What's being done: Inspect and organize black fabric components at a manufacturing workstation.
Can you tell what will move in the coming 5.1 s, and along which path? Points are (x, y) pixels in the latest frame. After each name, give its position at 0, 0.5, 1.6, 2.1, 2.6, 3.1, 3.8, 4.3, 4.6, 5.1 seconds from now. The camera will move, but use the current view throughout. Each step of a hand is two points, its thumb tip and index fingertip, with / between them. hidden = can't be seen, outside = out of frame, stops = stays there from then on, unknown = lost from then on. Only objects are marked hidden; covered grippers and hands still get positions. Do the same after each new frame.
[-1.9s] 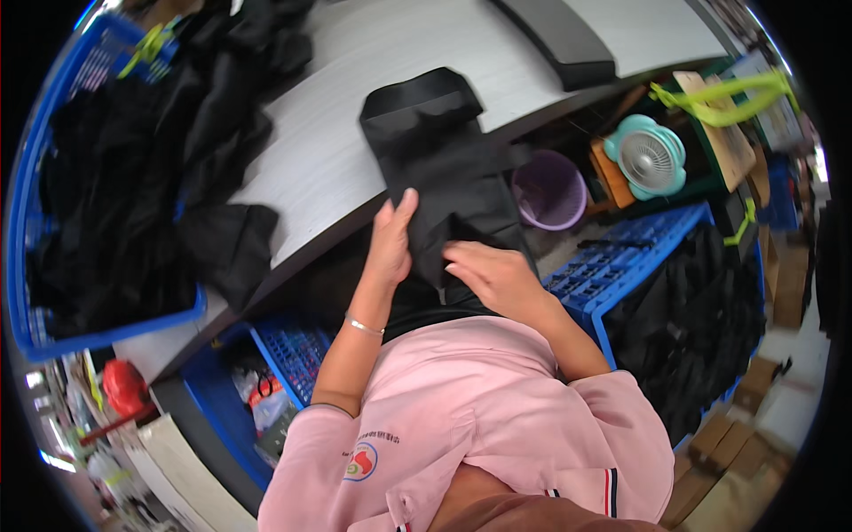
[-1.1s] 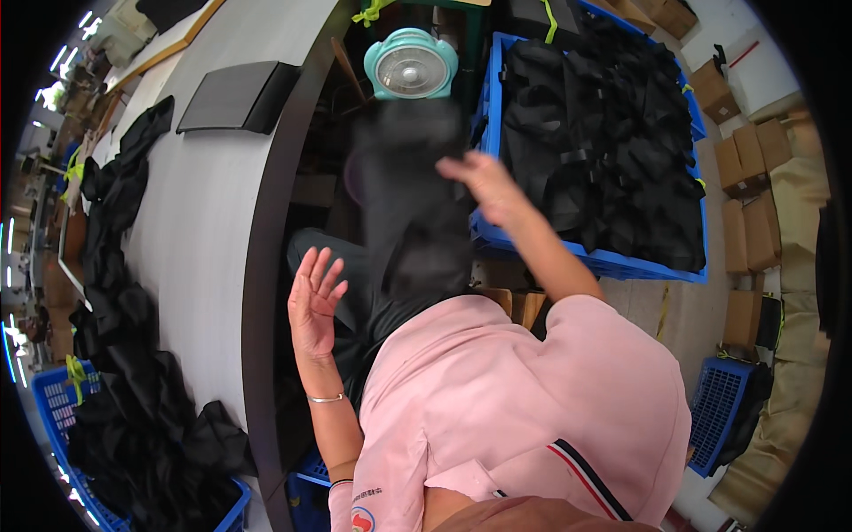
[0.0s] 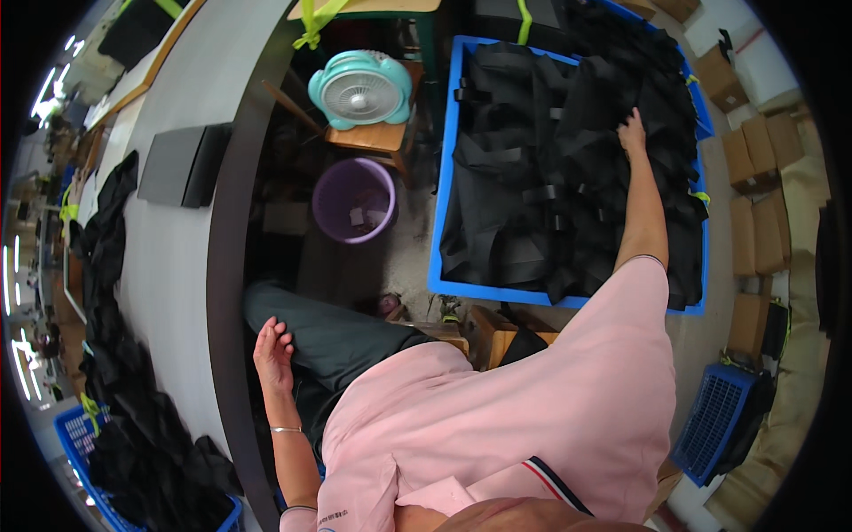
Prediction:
black fabric sleeve with loop: (213, 468) (213, 468) (213, 468) (230, 454) (200, 451) (213, 365) (234, 320) (216, 319) (216, 369) (253, 375)
left hand: (268, 329)/(272, 318) (268, 327)/(271, 317) (202, 432)/(191, 432) (264, 469)/(265, 490) (218, 457)/(202, 453) (259, 382)/(254, 367) (316, 374)/(262, 364) (184, 348)/(187, 343) (160, 359)/(164, 353) (194, 375)/(195, 374)
right hand: (621, 120)/(623, 110) (628, 157)/(635, 146) (452, 164)/(434, 141) (266, 341)/(246, 347) (248, 443)/(235, 454) (245, 362)/(233, 351) (185, 264)/(183, 265) (204, 320)/(199, 312) (270, 399)/(259, 396) (233, 330)/(220, 331)

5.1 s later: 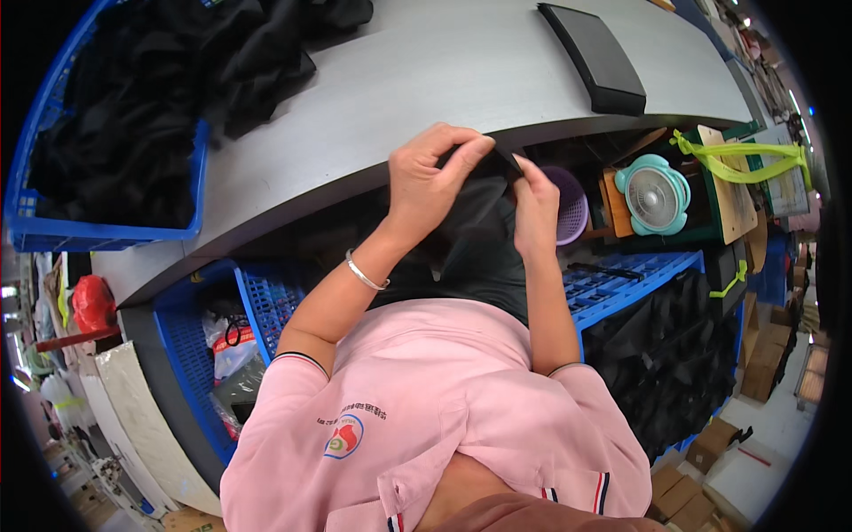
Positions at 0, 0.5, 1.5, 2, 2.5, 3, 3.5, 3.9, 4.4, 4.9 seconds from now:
black fabric sleeve with loop: (477, 213) (490, 246) (421, 207) (406, 208) (417, 197) (391, 169) (438, 79) (437, 83) (428, 76) (429, 66)
left hand: (480, 144)/(479, 143) (474, 227)/(489, 225) unknown
right hand: (508, 171)/(498, 153) (525, 158)/(519, 176) (468, 220)/(460, 219) (505, 213)/(493, 196) (504, 170)/(507, 141) (479, 215)/(495, 204) (528, 66)/(530, 55) (474, 139)/(484, 115) (488, 123)/(492, 97) (486, 113)/(492, 100)

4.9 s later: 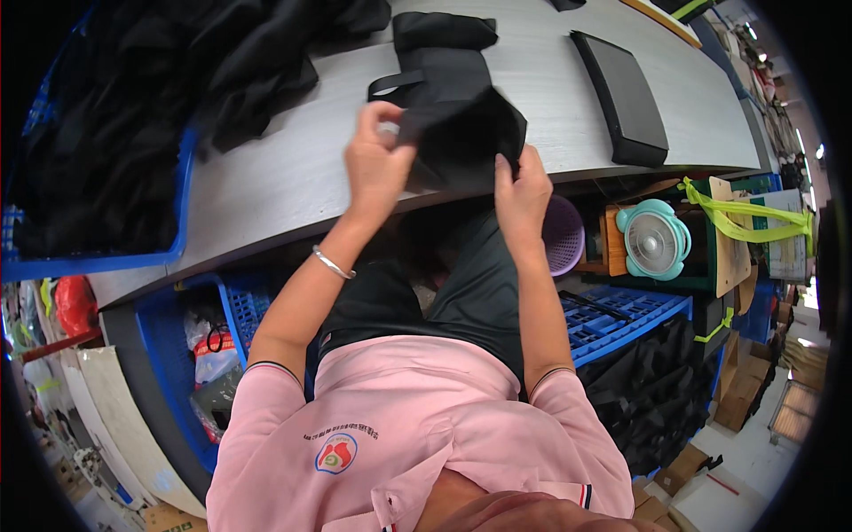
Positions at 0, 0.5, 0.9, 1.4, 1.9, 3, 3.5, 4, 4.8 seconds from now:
black fabric sleeve with loop: (450, 100) (441, 96) (441, 96) (441, 96) (441, 96) (505, 158) (529, 176) (520, 176) (521, 153)
stiff black insert panel: hidden (617, 86) (621, 106) (500, 222) (483, 237) hidden hidden hidden hidden
left hand: (410, 132)/(397, 113) (412, 146)/(377, 106) (460, 211)/(467, 192) (494, 248)/(517, 198) (498, 257)/(512, 241) (477, 264)/(505, 221) (485, 261)/(506, 213) (482, 259)/(505, 213) (438, 234)/(446, 196)
right hand: (502, 153)/(511, 139) (607, 103)/(624, 94) (622, 121)/(622, 122) (509, 295)/(508, 283) (485, 297)/(504, 261) (492, 197)/(498, 175) (548, 206)/(530, 180) (537, 208)/(522, 184) (507, 198)/(513, 173)

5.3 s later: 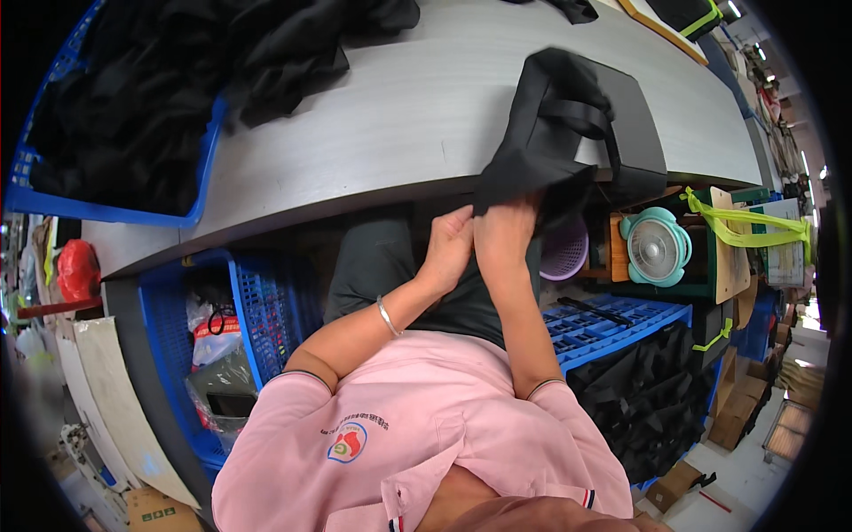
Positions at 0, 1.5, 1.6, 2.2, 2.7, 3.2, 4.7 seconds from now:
black fabric sleeve with loop: (552, 140) (505, 242) (500, 249) (646, 332) hidden hidden hidden
black fabric sleeve with loop: hidden hidden hidden hidden (293, 63) (319, 92) (467, 136)
left hand: (478, 219)/(495, 214) (445, 226)/(445, 215) (447, 227)/(448, 213) (503, 258)/(505, 235) (387, 94)/(389, 76) (366, 131)/(381, 121) (448, 129)/(450, 120)
right hand: (486, 193)/(494, 179) (527, 256)/(520, 247) (519, 259)/(512, 250) (660, 332)/(662, 331) (677, 333)/(694, 333) (524, 237)/(531, 213) (573, 381)/(558, 398)

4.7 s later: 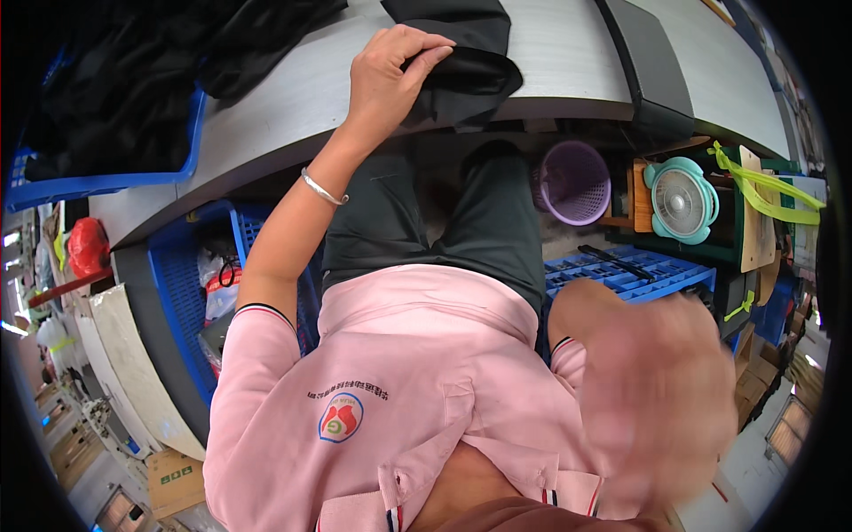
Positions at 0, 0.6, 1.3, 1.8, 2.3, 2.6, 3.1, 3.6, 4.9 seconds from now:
black fabric sleeve with loop: (459, 56) (525, 148) (578, 131) (436, 114) (468, 170) (507, 237) (417, 158) (390, 170) (432, 48)
left hand: (441, 53)/(443, 44) (552, 260)/(561, 236) (533, 175)/(537, 174) (421, 10)/(430, 17) (466, 84)/(481, 99) (488, 196)/(503, 201) (432, 171)/(453, 152) (410, 171)/(430, 145) (411, 114)/(412, 90)
right hand: (570, 338)/(542, 360) (516, 82)/(503, 69) (576, 63)/(580, 51) (483, 207)/(464, 184) (542, 119)/(530, 127) (432, 154)/(433, 164) (504, 168)/(488, 165) (539, 168)/(517, 149) (567, 65)/(567, 61)

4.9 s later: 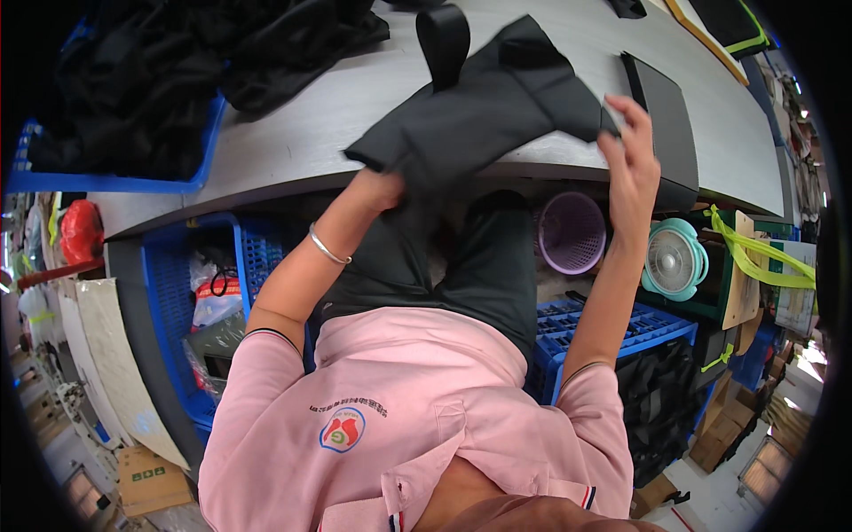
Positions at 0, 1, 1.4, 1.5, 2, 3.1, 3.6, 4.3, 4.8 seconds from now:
black fabric sleeve with loop: (479, 113) (508, 93) (506, 68) (519, 74) (528, 64) (528, 64) (520, 56) (568, 147) (585, 150)
stiff black insert panel: hidden hidden hidden hidden (659, 118) (494, 193) (505, 200) hidden hidden
left hand: (435, 161)/(438, 136) (445, 136)/(449, 116) (449, 114)/(460, 75) (458, 110)/(479, 79) (475, 108)/(475, 62) (513, 226)/(537, 200) (463, 113)/(468, 84) (513, 249)/(552, 189) (524, 218)/(557, 174)
right hand: (595, 141)/(595, 135) (489, 169)/(510, 169) (537, 130)/(550, 127) (532, 135)/(541, 128) (642, 139)/(663, 136) (527, 265)/(547, 249) (523, 251)/(529, 219) (556, 178)/(553, 155) (597, 183)/(579, 154)

